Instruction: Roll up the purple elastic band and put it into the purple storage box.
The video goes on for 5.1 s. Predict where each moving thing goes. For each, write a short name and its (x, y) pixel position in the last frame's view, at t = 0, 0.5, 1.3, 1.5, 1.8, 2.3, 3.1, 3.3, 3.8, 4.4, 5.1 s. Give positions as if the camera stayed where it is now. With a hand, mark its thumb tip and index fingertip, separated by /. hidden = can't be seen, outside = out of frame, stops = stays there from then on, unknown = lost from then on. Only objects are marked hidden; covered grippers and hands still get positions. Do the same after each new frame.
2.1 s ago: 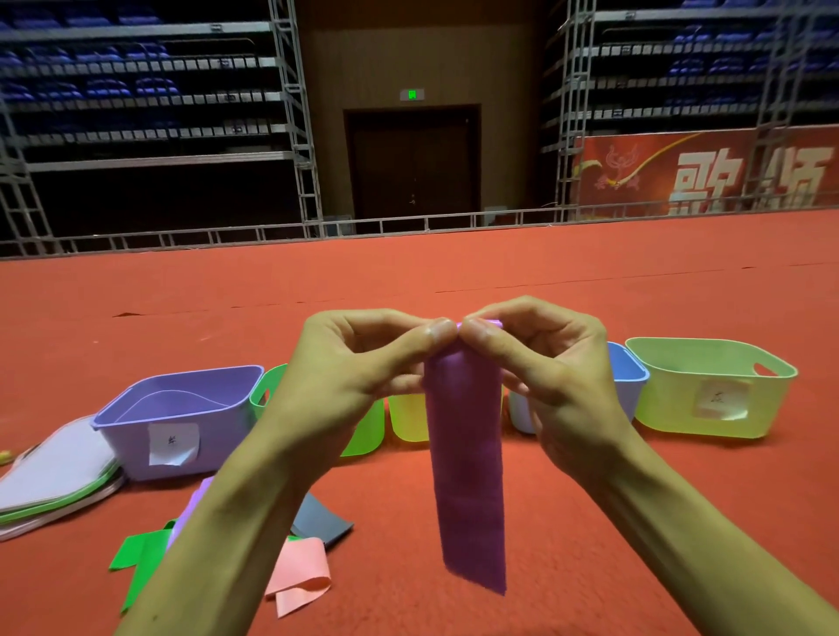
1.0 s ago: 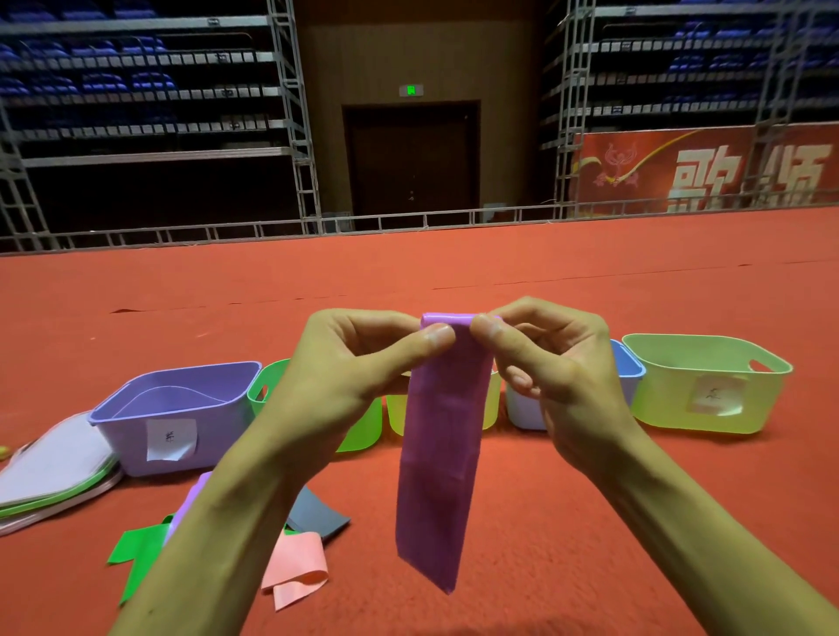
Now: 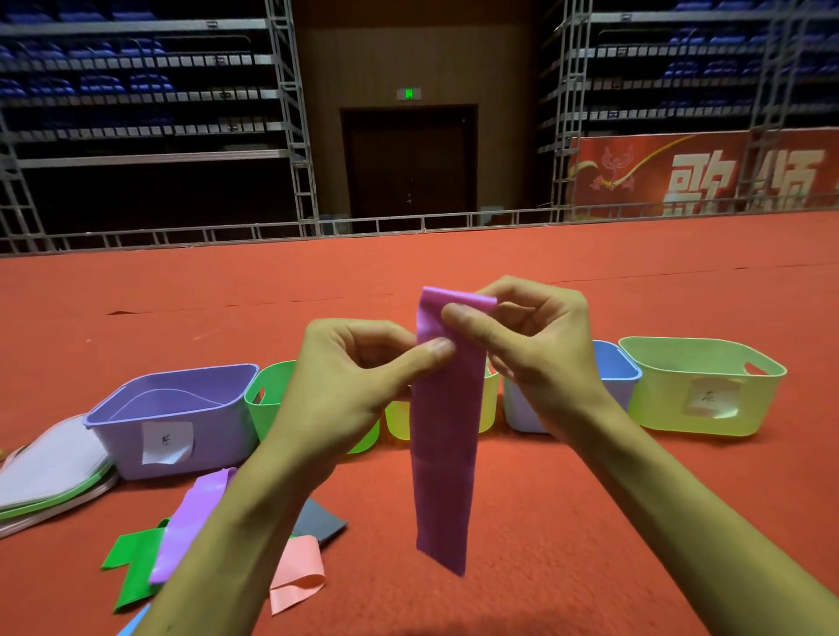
purple elastic band: (447, 426) (448, 448) (457, 469) (454, 458) (445, 452) (440, 470) (438, 471) (437, 458) (465, 451) (450, 453) (448, 446)
left hand: (445, 351)/(442, 362) (432, 311)/(440, 317) (437, 324)/(444, 326) (435, 326)/(438, 324) (441, 338)/(438, 320) (440, 350)/(441, 329) (442, 345)/(450, 331) (443, 346)/(448, 329) (455, 351)/(450, 332) (438, 352)/(440, 327) (442, 358)/(445, 336)
right hand: (454, 315)/(466, 325) (461, 312)/(459, 313) (460, 324)/(456, 309) (451, 322)/(451, 313) (452, 324)/(451, 320) (448, 337)/(453, 329) (457, 347)/(456, 332) (460, 341)/(458, 332) (466, 337)/(460, 327) (459, 335)/(455, 331) (470, 336)/(463, 339)

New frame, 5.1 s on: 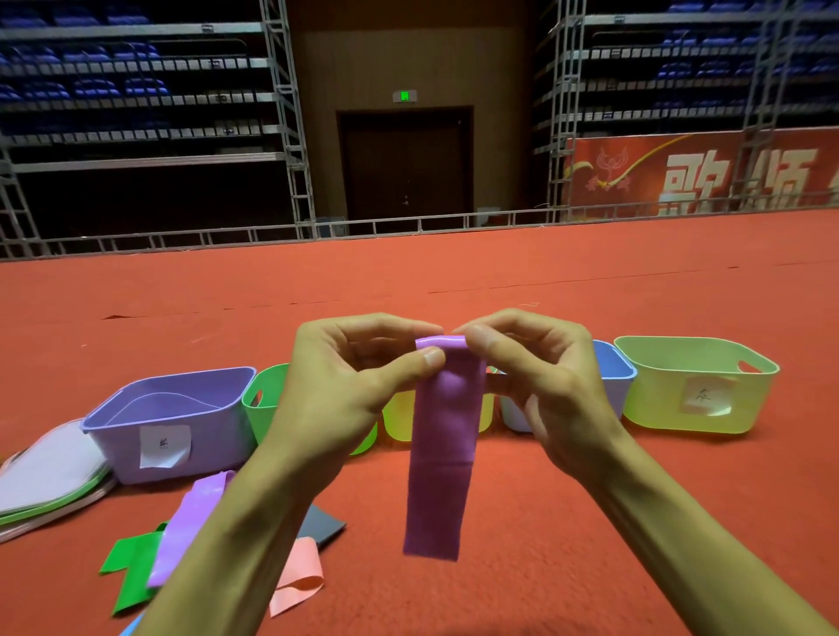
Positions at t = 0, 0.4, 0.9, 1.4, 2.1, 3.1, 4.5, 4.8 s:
purple elastic band: (443, 446) (465, 442) (456, 429) (432, 454) (445, 438) (465, 430) (456, 410) (442, 411)
left hand: (437, 359)/(439, 338) (458, 353)/(452, 347) (442, 365)/(437, 337) (443, 360)/(450, 348) (442, 359)/(449, 353) (453, 385)/(444, 349) (447, 388)/(440, 353) (436, 377)/(442, 357)
right hand: (464, 338)/(457, 341) (472, 347)/(464, 340) (469, 348)/(464, 349) (464, 363)/(462, 344) (458, 365)/(458, 342) (465, 358)/(454, 361) (467, 366)/(454, 359) (454, 383)/(454, 351)

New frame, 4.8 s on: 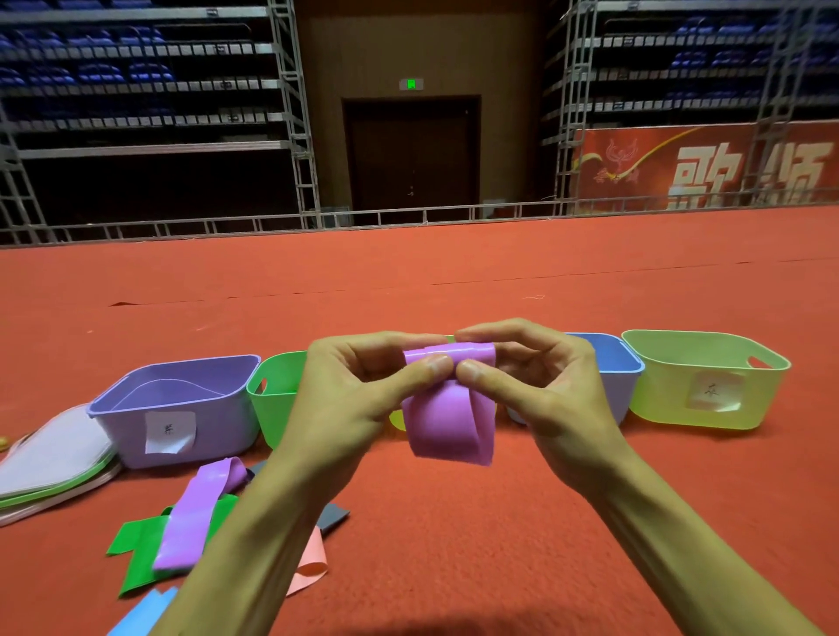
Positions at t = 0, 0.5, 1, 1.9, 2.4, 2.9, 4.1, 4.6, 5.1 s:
purple elastic band: (450, 400) (454, 411) (451, 398) (440, 388) (448, 404) (432, 446) (154, 429) (215, 390) (224, 404)
left hand: (445, 365)/(451, 346) (446, 389)/(447, 357) (447, 377)/(460, 358) (453, 397)/(448, 380) (434, 397)/(441, 386) (439, 470)/(430, 434) (142, 423)/(113, 434) unknown
right hand: (463, 372)/(463, 339) (458, 355)/(458, 381) (464, 384)/(465, 359) (461, 389)/(457, 370) (453, 414)/(449, 381) (449, 444)/(443, 433) (153, 427)/(161, 420) (215, 390)/(220, 377) (216, 405)/(231, 393)

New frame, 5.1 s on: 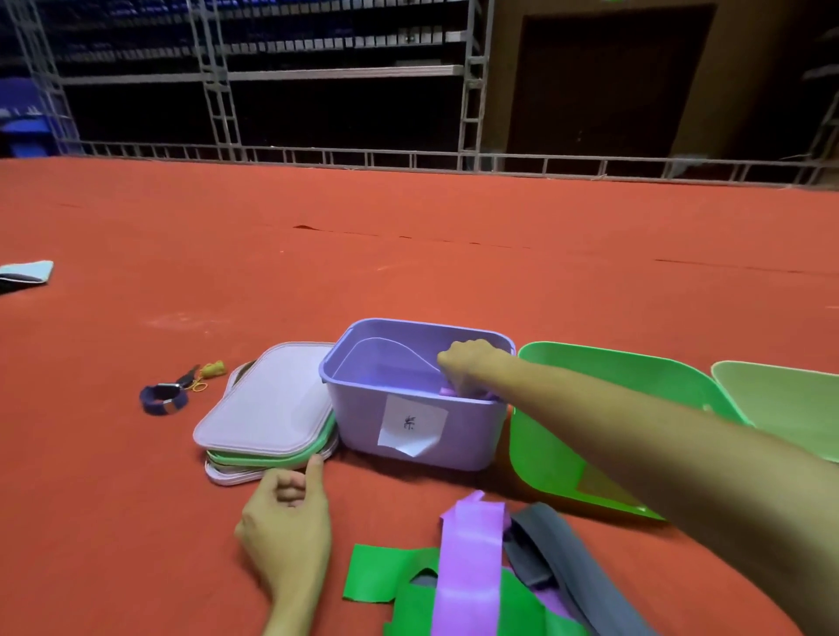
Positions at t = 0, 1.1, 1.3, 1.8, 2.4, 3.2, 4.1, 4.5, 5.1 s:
purple elastic band: (471, 570) (494, 580) (621, 567) outside outside outside outside outside outside
green elastic band: (419, 597) outside outside outside stops
left hand: (323, 494)/(315, 528) outside (728, 611)/outside outside outside unknown
right hand: (444, 390)/(463, 378) (613, 611)/(615, 605) outside/(640, 565) outside unknown

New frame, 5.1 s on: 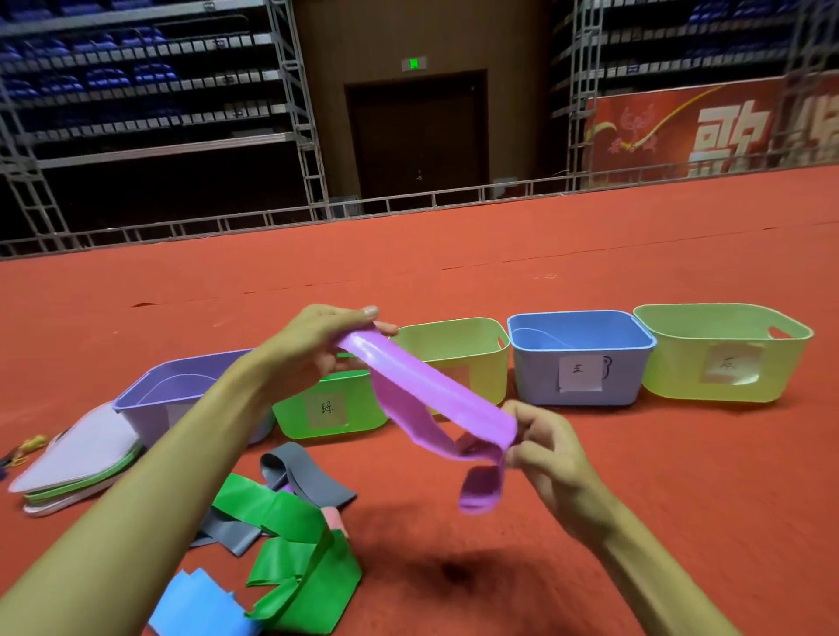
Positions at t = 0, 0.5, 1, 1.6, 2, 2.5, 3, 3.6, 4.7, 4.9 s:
purple elastic band: (439, 400) (471, 361) (452, 391) (466, 428) (425, 391) (430, 388) (443, 395) (442, 371) (443, 424) (448, 428)
left hand: (389, 313)/(392, 342) (396, 390)/(392, 347) (382, 412)/(367, 379) (378, 441)/(380, 445) (396, 307)/(405, 306) (401, 261)/(406, 273) (422, 282)/(426, 272) (429, 277)/(435, 273) (429, 300)/(437, 286) (435, 302)/(437, 286)
right hand: (498, 460)/(483, 441) (535, 349)/(526, 340) (537, 388)/(556, 353) (542, 347)/(534, 349) (521, 375)/(505, 364) (425, 272)/(426, 260) (451, 273)/(451, 264) (456, 276)/(453, 264) (446, 286)/(446, 287) (445, 291)/(446, 287)

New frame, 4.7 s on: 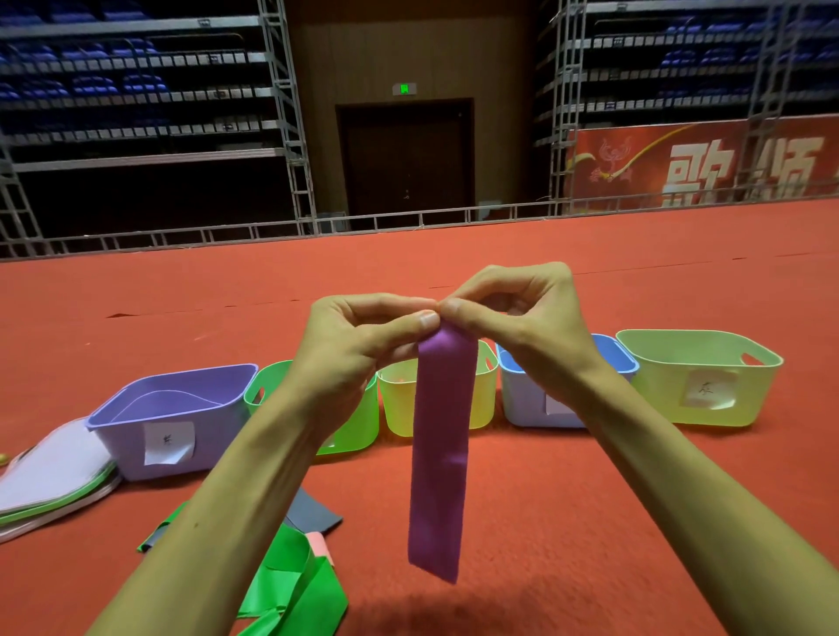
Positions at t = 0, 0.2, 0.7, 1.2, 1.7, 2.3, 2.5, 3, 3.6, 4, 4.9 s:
purple elastic band: (442, 449) (447, 453) (438, 449) (451, 466) (455, 456) (483, 437) (466, 457) (478, 437) (455, 442) (486, 447) (472, 447)
left hand: (431, 324)/(438, 310) (436, 327)/(437, 311) (437, 351)/(440, 332) (436, 363)/(437, 337) (450, 348)/(448, 327) (462, 332)/(471, 341) (473, 345)/(472, 334) (458, 350)/(461, 325) (462, 345)/(454, 329) (456, 347)/(468, 343) (448, 333)/(460, 346)
right hand: (447, 310)/(446, 311) (445, 315)/(446, 311) (450, 332)/(450, 333) (452, 349)/(450, 340) (456, 352)/(458, 336) (476, 333)/(480, 330) (475, 346)/(481, 331) (469, 335)/(467, 338) (463, 330)/(461, 334) (462, 338)/(460, 325) (473, 339)/(464, 333)

